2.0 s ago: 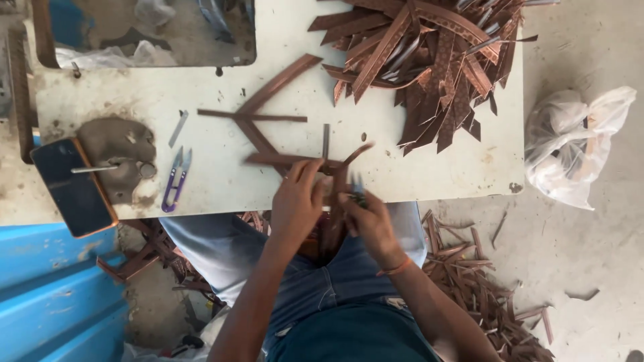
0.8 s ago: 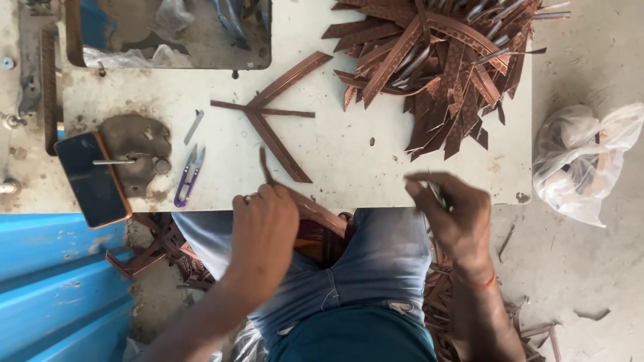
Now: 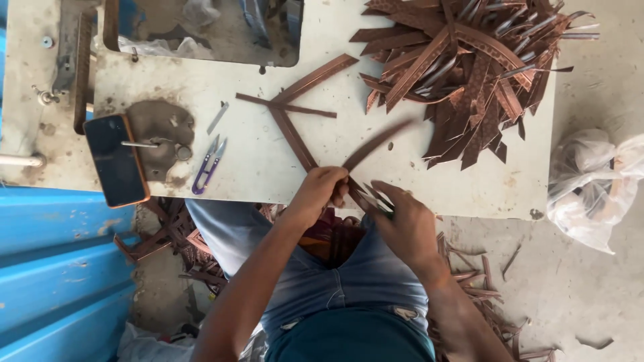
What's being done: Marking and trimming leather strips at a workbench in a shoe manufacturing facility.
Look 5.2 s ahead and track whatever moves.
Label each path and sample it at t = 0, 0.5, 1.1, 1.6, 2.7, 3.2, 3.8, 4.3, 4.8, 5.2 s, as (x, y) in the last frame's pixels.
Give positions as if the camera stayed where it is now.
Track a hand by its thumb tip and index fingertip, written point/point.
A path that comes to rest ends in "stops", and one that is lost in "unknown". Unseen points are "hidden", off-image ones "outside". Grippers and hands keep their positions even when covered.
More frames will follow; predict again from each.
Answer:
dark green thread snips: (378, 202) (362, 200) (376, 190) (364, 183) (356, 182) (373, 189) (375, 190) (355, 184) (355, 181) (356, 177)
left hand: (344, 170)/(347, 184) (340, 169)/(345, 185) (346, 180)/(341, 181) (343, 179)/(342, 184) (342, 181)/(340, 185) stops
right hand: (367, 204)/(377, 184) (352, 200)/(357, 186) (379, 194)/(376, 179) (367, 186)/(363, 179) (366, 182)/(358, 175) (356, 190)/(368, 167) (367, 186)/(369, 177) (366, 188)/(356, 179) (362, 184)/(359, 176) (364, 179)/(358, 171)

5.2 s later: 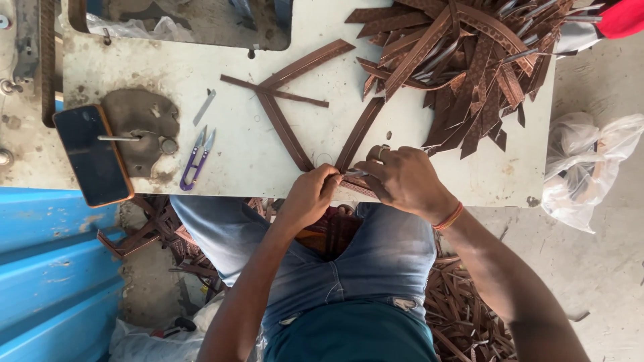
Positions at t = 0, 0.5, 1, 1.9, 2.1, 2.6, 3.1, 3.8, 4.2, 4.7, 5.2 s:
dark green thread snips: (356, 173) (356, 174) (353, 175) (369, 178) (367, 180) (358, 180) (374, 179) (367, 179) (357, 185) (355, 183) (398, 176)
brown Y-shaped leather strap: (342, 172) (343, 173) (344, 174) (349, 173) (346, 173) (348, 173) (349, 175) (352, 176) (348, 178) (348, 179) (353, 182)
right hand: (365, 174)/(358, 166) (362, 177)/(355, 168) (356, 175)/(353, 170) (359, 178)/(368, 159) (371, 185)/(370, 168) (365, 180)/(360, 171) (368, 182)/(373, 168) (358, 185)/(368, 171) (359, 192)/(359, 178) (355, 183)/(353, 175) (377, 180)/(391, 159)

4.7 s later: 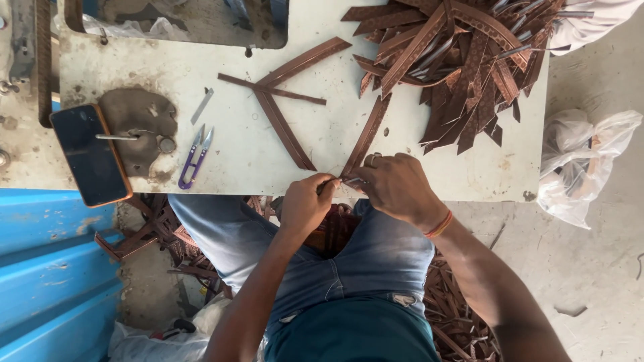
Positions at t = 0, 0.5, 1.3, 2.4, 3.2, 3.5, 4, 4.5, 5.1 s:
dark green thread snips: (354, 181) (397, 174) (283, 276) (419, 200) (365, 199) (373, 187) (387, 183) (387, 178) (366, 176)
brown Y-shaped leather strap: (347, 177) (352, 180) (255, 230) hidden hidden hidden hidden hidden hidden
brown Y-shaped leather strap: (262, 88) (262, 88) (262, 88) (356, 162) (305, 168) (341, 170) (343, 173) stops
left hand: (338, 182)/(335, 180) (336, 183)/(335, 181) (305, 237)/(302, 228) (310, 170)/(319, 156) (314, 161)/(298, 148) (344, 174)/(344, 169) (356, 172)/(338, 166) (347, 177)/(345, 178) (346, 179)/(345, 176)
right hand: (355, 181)/(352, 174) (376, 178)/(389, 157) (282, 277)/(262, 255) (392, 192)/(399, 163) (355, 201)/(358, 186) (370, 184)/(371, 166) (374, 180)/(375, 171) (370, 183)/(380, 159) (375, 181)/(370, 173)

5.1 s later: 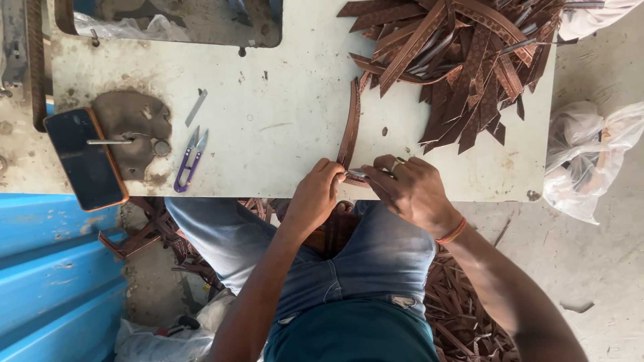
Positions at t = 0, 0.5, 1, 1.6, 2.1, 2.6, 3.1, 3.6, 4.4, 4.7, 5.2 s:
dark green thread snips: (362, 174) (354, 176) (360, 175) (358, 174) (355, 173) (388, 180) (367, 184) (362, 185) (355, 180) (351, 180) (364, 191)
brown Y-shaped leather strap: (343, 171) (344, 172) (343, 171) (342, 171) (342, 171) (343, 175) (344, 174) (341, 177) (342, 177) (339, 178) (351, 183)
left hand: (342, 177)/(341, 174) (342, 181)/(343, 175) (338, 179)/(342, 174) (340, 181)/(341, 175) (337, 182)/(342, 175) (338, 177)/(341, 177) (339, 179)/(335, 180) (336, 178)/(332, 180) (333, 184)/(333, 177) (330, 186)/(334, 176) (338, 189)/(342, 189)
right hand: (371, 180)/(366, 171) (368, 183)/(364, 171) (370, 180)/(367, 171) (369, 178)/(367, 171) (365, 176)/(360, 168) (376, 176)/(378, 170) (377, 194)/(366, 175) (365, 187)/(365, 177) (362, 179)/(357, 173) (359, 176)/(352, 177) (360, 185)/(357, 185)

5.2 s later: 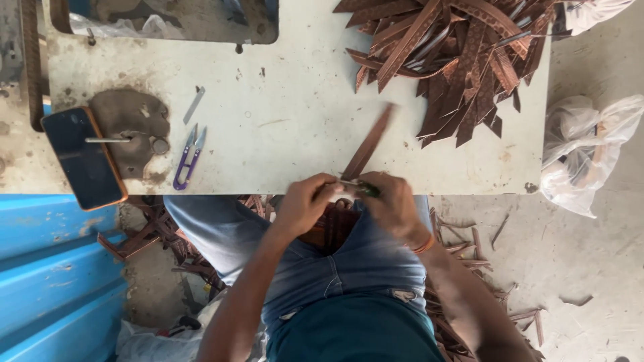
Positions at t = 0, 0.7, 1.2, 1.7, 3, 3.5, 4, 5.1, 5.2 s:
dark green thread snips: (361, 188) (362, 183) (360, 177) (364, 176) hidden hidden hidden (345, 179) (348, 179)
brown Y-shaped leather strap: (348, 180) (340, 172) (346, 172) (346, 172) hidden hidden (318, 156) (335, 173) (335, 173)
left hand: (335, 187)/(340, 186) (334, 176)/(330, 177) (339, 175)/(335, 176) (339, 176)/(337, 173) unknown
right hand: (357, 183)/(355, 182) (360, 186)/(364, 169) (362, 179)/(358, 170) (365, 179)/(363, 174) unknown

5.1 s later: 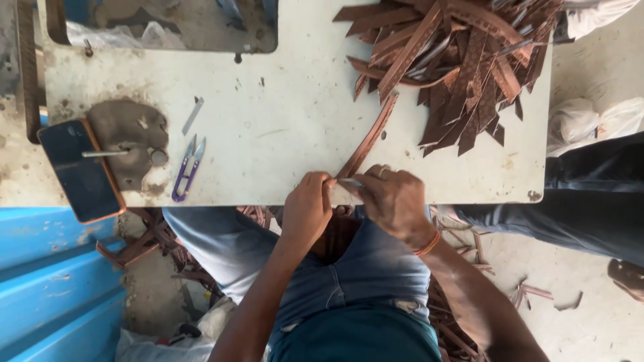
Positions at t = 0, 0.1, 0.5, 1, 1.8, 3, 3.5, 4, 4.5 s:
dark green thread snips: (352, 184) (355, 183) (346, 182) (352, 196) (218, 301) (429, 145) (364, 168) (357, 169) (367, 151)
brown Y-shaped leather strap: (342, 178) (342, 177) (339, 177) (330, 184) hidden hidden hidden hidden hidden
brown Y-shaped leather strap: (442, 6) (442, 6) (442, 6) (442, 6) (442, 6) (378, 171) (314, 164) (309, 176) (319, 164)
left hand: (330, 184)/(327, 181) (329, 181)/(324, 179) (329, 181)/(326, 179) (307, 187)/(310, 189) (320, 217)/(313, 213) (358, 167)/(353, 131) (310, 165)/(318, 168) (310, 179)/(313, 178) (323, 179)/(317, 166)
right hand: (356, 184)/(353, 179) (360, 187)/(361, 181) (352, 186)/(353, 181) (348, 195)/(347, 187) (253, 298)/(229, 281) (413, 136)/(410, 144) (350, 167)/(354, 147) (364, 177)/(355, 158) (351, 157)/(355, 143)

